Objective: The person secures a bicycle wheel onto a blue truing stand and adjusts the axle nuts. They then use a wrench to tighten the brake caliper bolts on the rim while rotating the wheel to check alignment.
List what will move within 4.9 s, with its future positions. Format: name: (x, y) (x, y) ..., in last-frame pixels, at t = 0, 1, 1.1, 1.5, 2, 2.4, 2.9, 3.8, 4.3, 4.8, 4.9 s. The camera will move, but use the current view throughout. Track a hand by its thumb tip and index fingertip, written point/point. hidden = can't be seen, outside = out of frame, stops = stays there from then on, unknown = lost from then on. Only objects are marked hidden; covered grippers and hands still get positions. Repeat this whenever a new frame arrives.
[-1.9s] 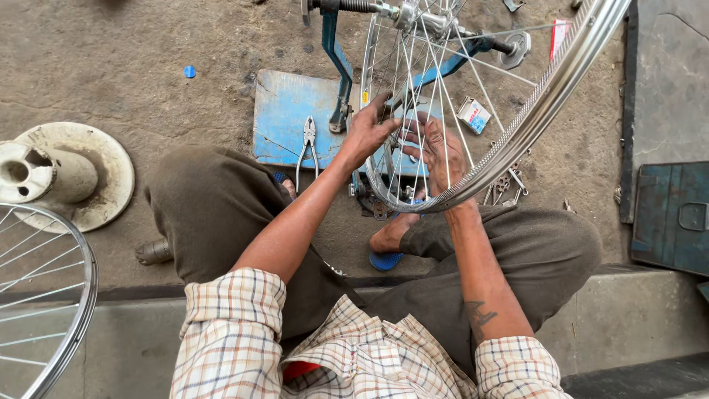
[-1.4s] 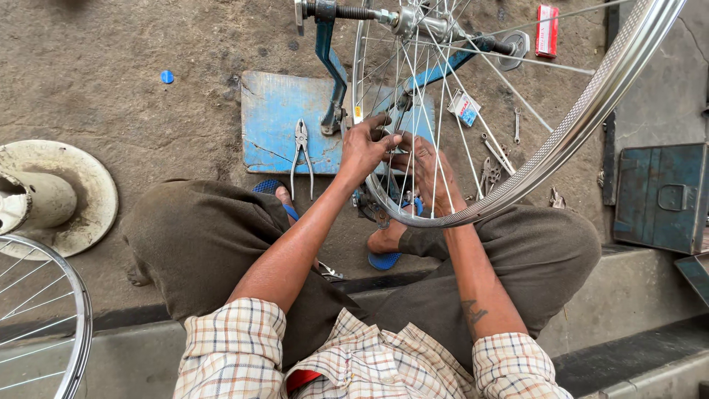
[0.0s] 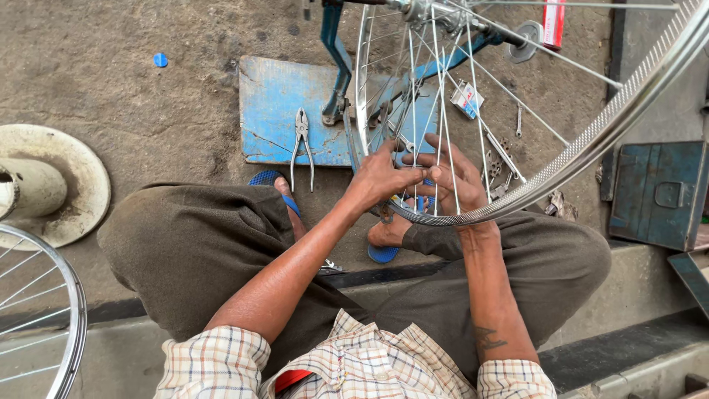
silver spoked bicycle wheel: (498, 89) (498, 90) (501, 90) (500, 87) (496, 84) (497, 82) (500, 86) (490, 86) (490, 88) (474, 103) (465, 112)
left hand: (425, 171)/(395, 141) (420, 166)/(394, 136) (420, 166)/(396, 140) (405, 143)/(388, 130) (418, 174)/(396, 149) (412, 151)/(393, 142) (413, 158)/(396, 142) (405, 142)/(380, 129) (409, 163)/(391, 149) (404, 160)/(380, 127) (403, 161)/(382, 131)
right hand: (434, 165)/(428, 132) (431, 158)/(421, 130) (428, 164)/(425, 128) (439, 142)/(430, 123) (429, 159)/(426, 124) (443, 144)/(427, 127) (430, 160)/(427, 124) (428, 148)/(425, 127) (430, 157)/(424, 125) (411, 159)/(410, 129) (414, 156)/(414, 127)

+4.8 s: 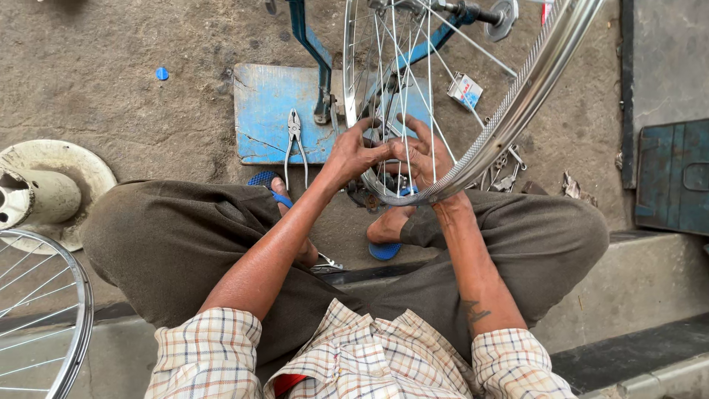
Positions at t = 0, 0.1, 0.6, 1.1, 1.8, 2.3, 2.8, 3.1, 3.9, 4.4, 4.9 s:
silver spoked bicycle wheel: (449, 80) (440, 90) (434, 117) outside stops
small silver open-ended wrench: hidden hidden hidden hidden (427, 198) hidden hidden hidden hidden (545, 177) (432, 183)
left hand: (397, 149)/(375, 120) (395, 150)/(377, 124) (368, 103)/(351, 91) (339, 112)/(333, 100) (308, 181)/(307, 184) (311, 182)/(323, 183) (323, 154)/(331, 161) (330, 157)/(334, 160) (340, 164)/(346, 169) (348, 174)/(349, 171) (356, 160)/(360, 160)
right hand: (398, 145)/(401, 118) (400, 141)/(403, 115) (437, 128)/(433, 113) (650, 209)/(650, 200) (421, 204)/(420, 202) (473, 206)/(461, 199) (502, 169)/(489, 165) (487, 179)/(478, 175) (488, 202)/(484, 199) (573, 181)/(574, 178) (436, 194)/(434, 174)

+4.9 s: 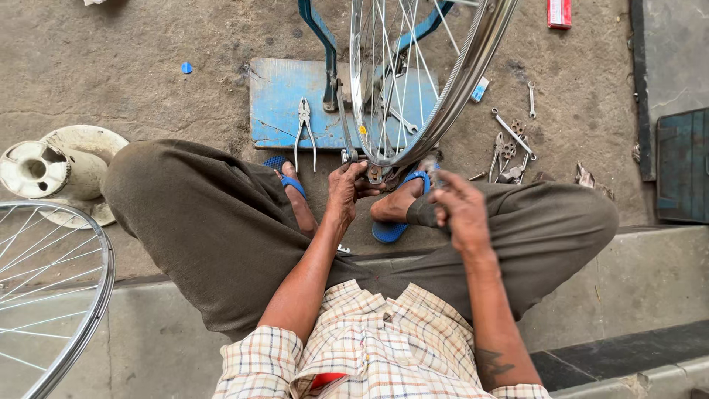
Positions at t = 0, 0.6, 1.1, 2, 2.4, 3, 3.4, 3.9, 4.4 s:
small silver open-ended wrench: (436, 183) (385, 190) (373, 199) (392, 197) (399, 194) (381, 195) (374, 200) (358, 196) (383, 196)
right hand: (440, 193)/(439, 173) (386, 203)/(383, 184) (370, 197)/(367, 190) (394, 197)/(384, 202) (401, 188)/(394, 185) (385, 207)/(382, 187) (374, 210)/(372, 198) (358, 191)/(345, 196) (380, 194)/(375, 197)

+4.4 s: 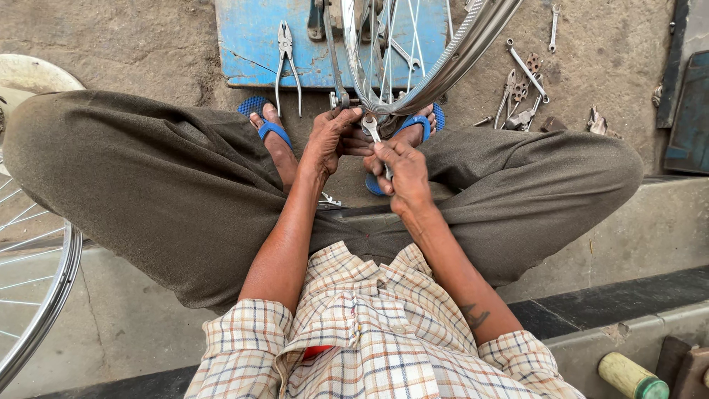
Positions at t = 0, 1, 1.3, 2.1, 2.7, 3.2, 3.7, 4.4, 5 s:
small silver open-ended wrench: (380, 147) (393, 123) (395, 124) (393, 120) (392, 120) (391, 122) (386, 134) (385, 140) (381, 141)
left hand: (356, 110)/(362, 115) (364, 121)/(362, 113) (364, 121)/(362, 111) (363, 120)/(350, 107) (361, 119)/(348, 110) (361, 120)/(357, 111) stops
right hand: (377, 145)/(371, 149) (395, 122)/(398, 122) (395, 124)/(395, 123) (395, 116)/(393, 115) (393, 117)/(391, 116) (391, 120)/(389, 121) (386, 129)/(384, 135) (382, 133)/(382, 132) (381, 133)/(380, 132)

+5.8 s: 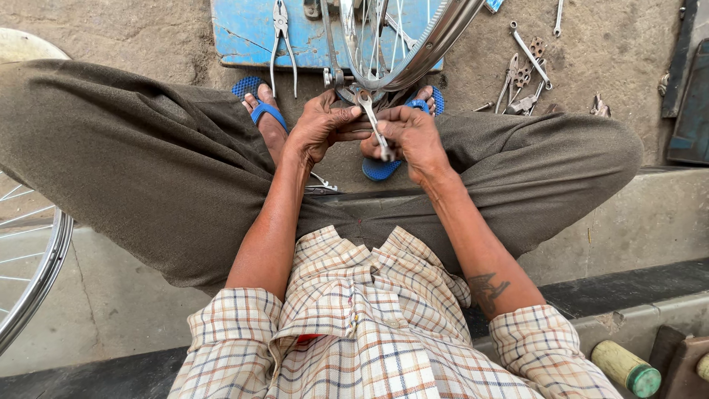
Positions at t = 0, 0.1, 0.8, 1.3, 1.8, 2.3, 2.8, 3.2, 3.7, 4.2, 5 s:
silver spoked bicycle wheel: (401, 37) (401, 37) (401, 37) (401, 37) (401, 37) (401, 37) outside (418, 12) stops
small silver open-ended wrench: (376, 126) (371, 131) (391, 105) (388, 109) (386, 112) (421, 94) (474, 40) (481, 33) (484, 31) (377, 134) (365, 136)
left hand: (357, 107)/(354, 90) (358, 107)/(353, 89) (357, 110)/(343, 86) (354, 110)/(333, 89) (357, 111)/(337, 90) (295, 27)/(301, 49) (438, 9)/outside (297, 17)/(318, 45) (319, 104)/(324, 111) (334, 99)/(344, 103) (343, 106)/(349, 106)
right hand: (380, 124)/(377, 120) (377, 131)/(374, 126) (399, 101)/(397, 100) (399, 108)/(394, 101) (400, 111)/(393, 104) (435, 87)/(425, 84) (484, 47)/(483, 36) (489, 44)/(490, 32) (496, 33)/(486, 27) (380, 133)/(371, 131) (365, 131)/(360, 134)

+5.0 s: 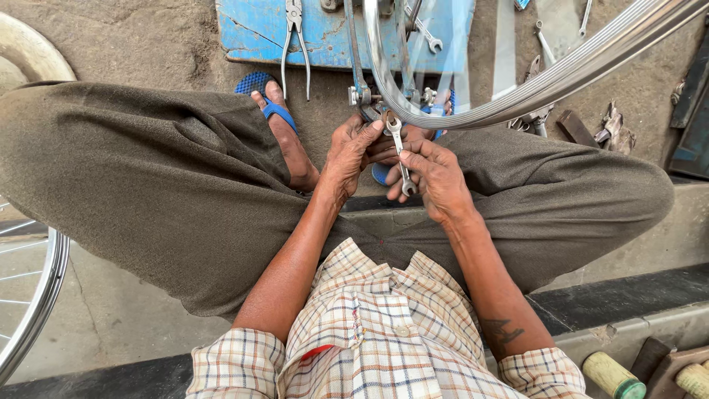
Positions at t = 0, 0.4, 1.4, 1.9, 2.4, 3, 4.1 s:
small silver open-ended wrench: (401, 156) (379, 152) (405, 137) (407, 134) (408, 134) (409, 132) (376, 151)
left hand: (378, 121)/(381, 116) (375, 120)/(381, 115) (373, 120)/(378, 113) (374, 120)/(377, 109) (375, 121)/(372, 106) (376, 122)/(364, 103) (373, 122)/(376, 109)
right hand: (402, 151)/(395, 152) (383, 149)/(375, 150) (410, 137)/(401, 131) (412, 136)/(404, 128) (412, 133)/(409, 127) (414, 127)/(418, 117) (379, 145)/(369, 150)

